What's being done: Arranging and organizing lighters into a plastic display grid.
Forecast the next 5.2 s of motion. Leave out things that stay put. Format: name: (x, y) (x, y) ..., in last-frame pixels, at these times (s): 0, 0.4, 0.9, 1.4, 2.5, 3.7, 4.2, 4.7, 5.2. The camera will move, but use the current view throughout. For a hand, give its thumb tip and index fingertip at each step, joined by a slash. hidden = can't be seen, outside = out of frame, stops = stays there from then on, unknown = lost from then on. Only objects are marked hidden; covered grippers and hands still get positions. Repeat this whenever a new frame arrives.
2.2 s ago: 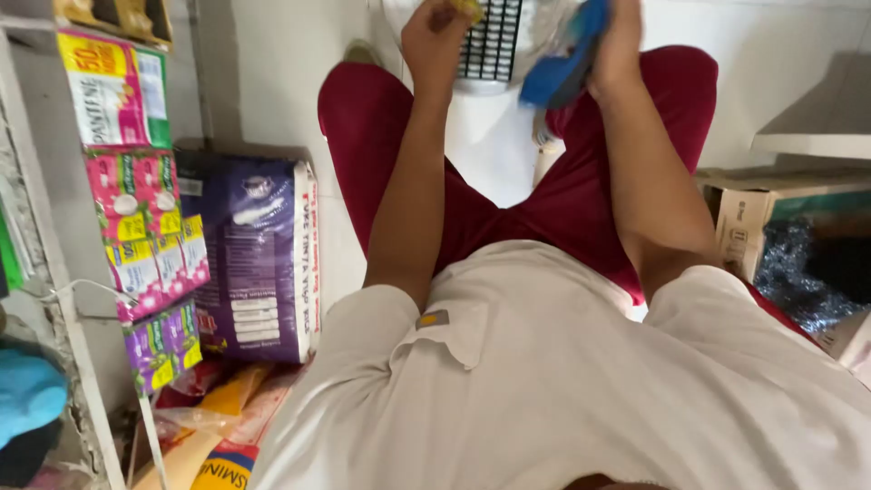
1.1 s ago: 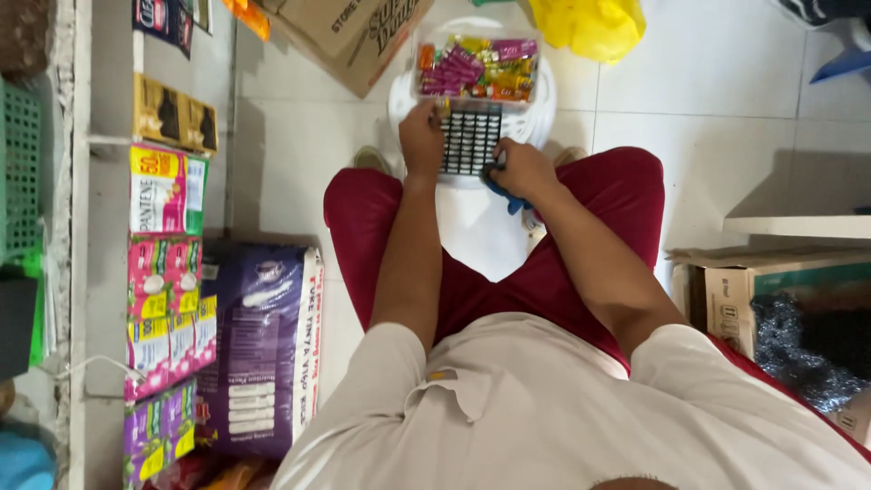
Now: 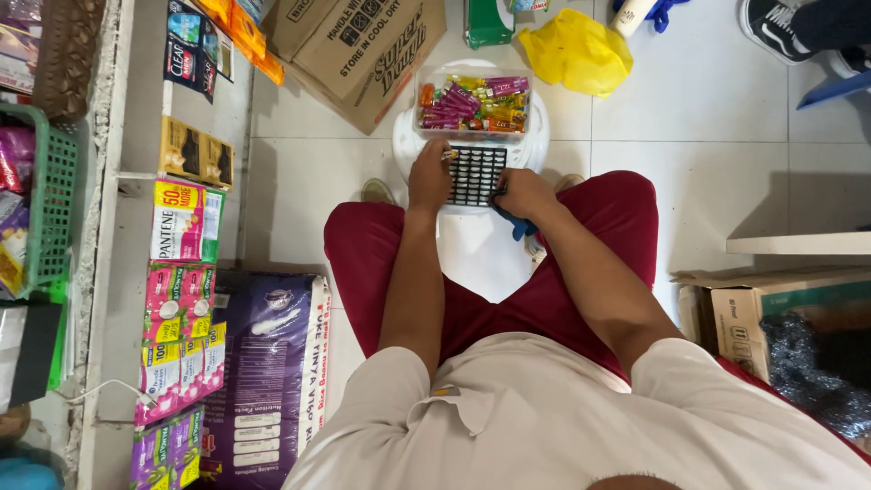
blue cleaning cloth: (514, 218) (517, 218) (515, 218) (516, 214) (502, 169) (511, 158) (500, 170) (508, 186) (507, 195)
left hand: (446, 156)/(450, 152) (445, 158)/(447, 154) (454, 158)/(450, 148) (439, 160)/(437, 144) (448, 161)/(445, 140) (457, 166)/(450, 145) (454, 145)/(454, 141) (498, 169)/(498, 164) (485, 159)/(489, 169)
right hand: (496, 199)/(502, 192) (500, 197)/(504, 190) (500, 196)/(503, 188) (500, 192)/(506, 186) (503, 164)/(511, 133) (516, 127)/(524, 122) (492, 144)/(502, 135) (492, 158)/(496, 151) (488, 166)/(490, 162)

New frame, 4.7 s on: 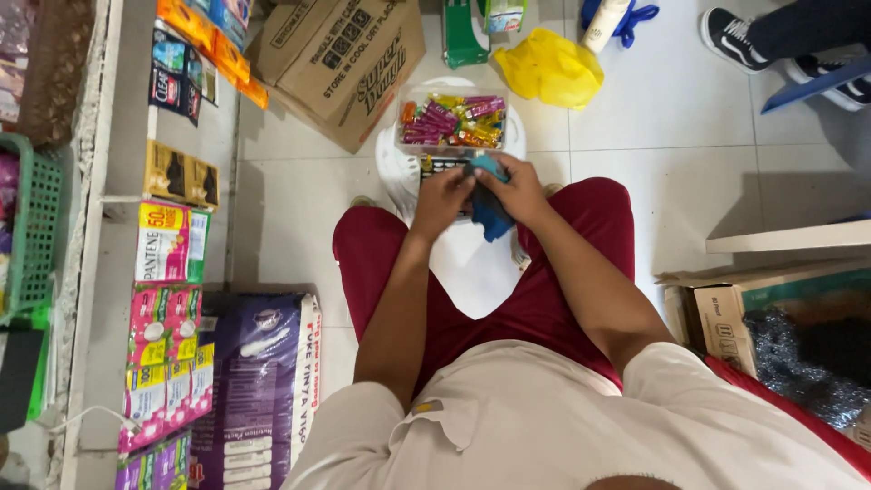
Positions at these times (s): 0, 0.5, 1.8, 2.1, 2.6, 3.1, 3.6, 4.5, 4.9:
orange lighter: hidden hidden hidden (461, 166) (475, 190) (473, 192) (479, 193) hidden hidden
left hand: (480, 183)/(479, 178) (467, 174)/(472, 184) (466, 177)/(469, 187) (455, 167)/(458, 177) (474, 170)/(477, 176) (474, 171)/(475, 171) (484, 187)/(479, 171) (427, 159)/(408, 155) (428, 169)/(424, 158)
right hand: (474, 173)/(477, 166) (470, 180)/(472, 177) (468, 201)/(470, 176) (478, 183)/(475, 173) (490, 160)/(493, 164) (483, 189)/(483, 166) (490, 167)/(486, 165) (494, 169)/(508, 157) (499, 171)/(508, 155)

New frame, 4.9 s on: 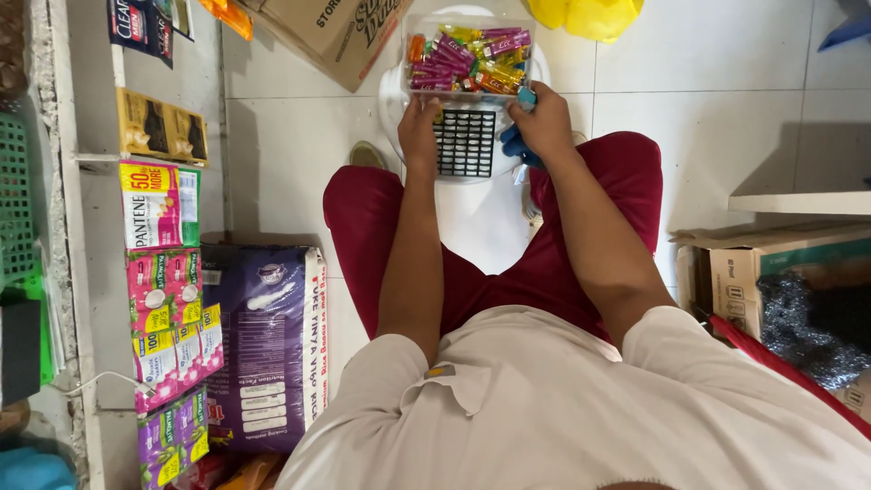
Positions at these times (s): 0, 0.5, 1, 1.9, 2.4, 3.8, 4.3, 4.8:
blue cleaning cloth: (519, 133) (517, 135) (517, 134) (517, 139) (517, 139) (504, 154) (512, 140) (507, 121)
black plastic display grid: (464, 143) (464, 143) (464, 143) (464, 143) (464, 143) (461, 123) (460, 116) (460, 116)
left hand: (433, 104)/(427, 90) (434, 106)/(423, 88) (435, 105)/(419, 86) (430, 106)/(420, 88) (430, 105)/(418, 86) (435, 120)/(427, 118) (473, 133)/(463, 115) (508, 137)/(493, 116)
right hand: (513, 107)/(524, 88) (516, 110)/(524, 83) (515, 109)/(528, 78) (515, 111)/(528, 79) (515, 109)/(529, 75) (487, 137)/(498, 114) (503, 97)/(508, 106) (505, 92)/(505, 99)

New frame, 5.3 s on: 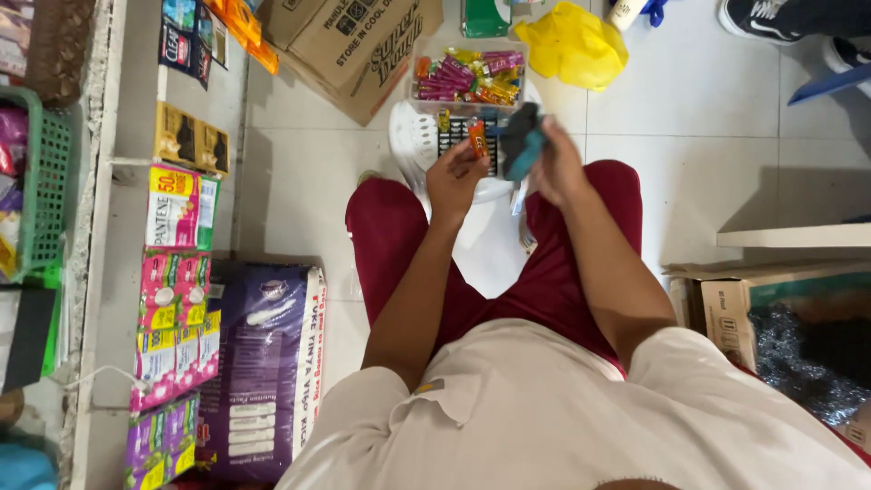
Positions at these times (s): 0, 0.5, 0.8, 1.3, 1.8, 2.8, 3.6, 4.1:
blue cleaning cloth: (521, 143) (511, 171) (505, 171) (501, 166) (503, 175) stops
orange lighter: (478, 140) (496, 153) (487, 152) (485, 149) (499, 146) hidden (499, 143) (499, 144)
left hand: (486, 159)/(467, 141) (498, 174)/(488, 153) (490, 168)/(478, 149) (488, 169)/(474, 150) (499, 182)/(491, 158) (506, 184)/(492, 150) stops
right hand: (546, 117)/(533, 116) (493, 150)/(497, 148) (509, 141)/(515, 159) (531, 140)/(505, 144) (493, 160)/(498, 157) (488, 159)/(501, 157) (486, 161)/(495, 158) (484, 166)/(497, 159)

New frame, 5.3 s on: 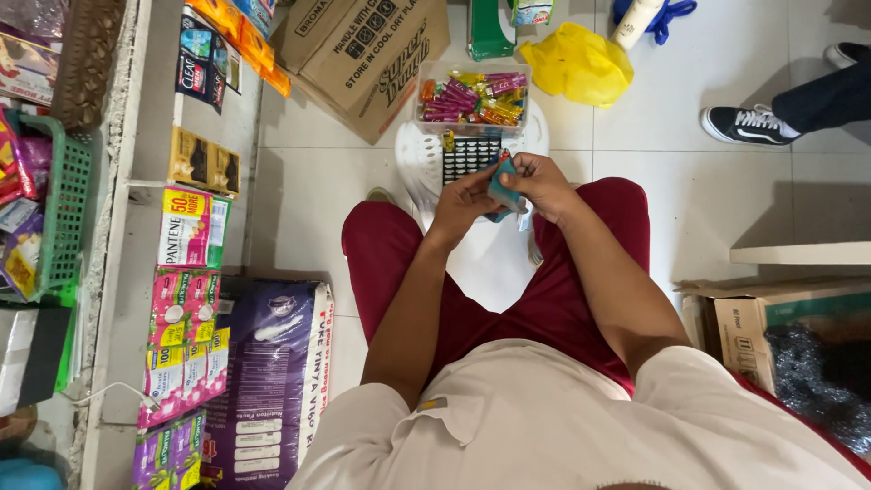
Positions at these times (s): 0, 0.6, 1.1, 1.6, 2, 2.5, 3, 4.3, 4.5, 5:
blue cleaning cloth: (504, 188) (536, 182) (557, 190) (567, 211) (597, 206) (548, 204) (564, 219) (544, 205) (548, 209) (551, 201)
orange lighter: (505, 158) (534, 159) (564, 167) (576, 174) hidden hidden hidden hidden (545, 180) (550, 176)
left hand: (499, 204)/(494, 167) (523, 200)/(525, 174) (553, 208)/(556, 184) (567, 222)/(565, 189) (602, 182)/(599, 140) (545, 232)/(546, 171) (558, 219)/(559, 170) (543, 218)/(539, 174) (544, 215)/(540, 176) (538, 210)/(538, 181)
right hand: (496, 177)/(507, 176) (531, 162)/(533, 188) (562, 171)/(557, 197) (556, 198)/(567, 201) (601, 154)/(594, 169) (555, 177)/(546, 193) (550, 194)/(560, 199) (539, 199)/(548, 198) (540, 198)/(549, 199) (547, 191)/(555, 196)

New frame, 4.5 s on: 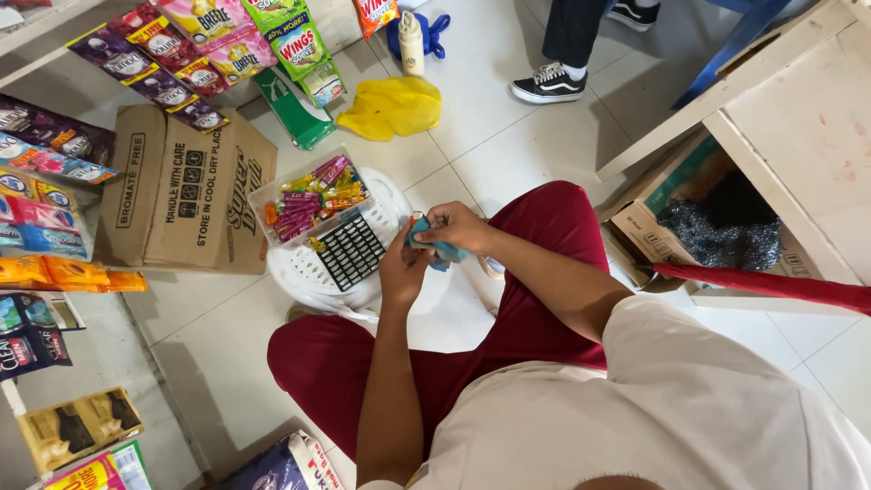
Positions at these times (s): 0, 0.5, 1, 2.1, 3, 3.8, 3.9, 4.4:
left hand: (432, 250)/(408, 220) (427, 247)/(411, 224) (433, 250)/(422, 228) (447, 259)/(416, 215) (441, 254)/(406, 217) (444, 259)/(410, 218) (454, 262)/(425, 221) (455, 258)/(427, 220)

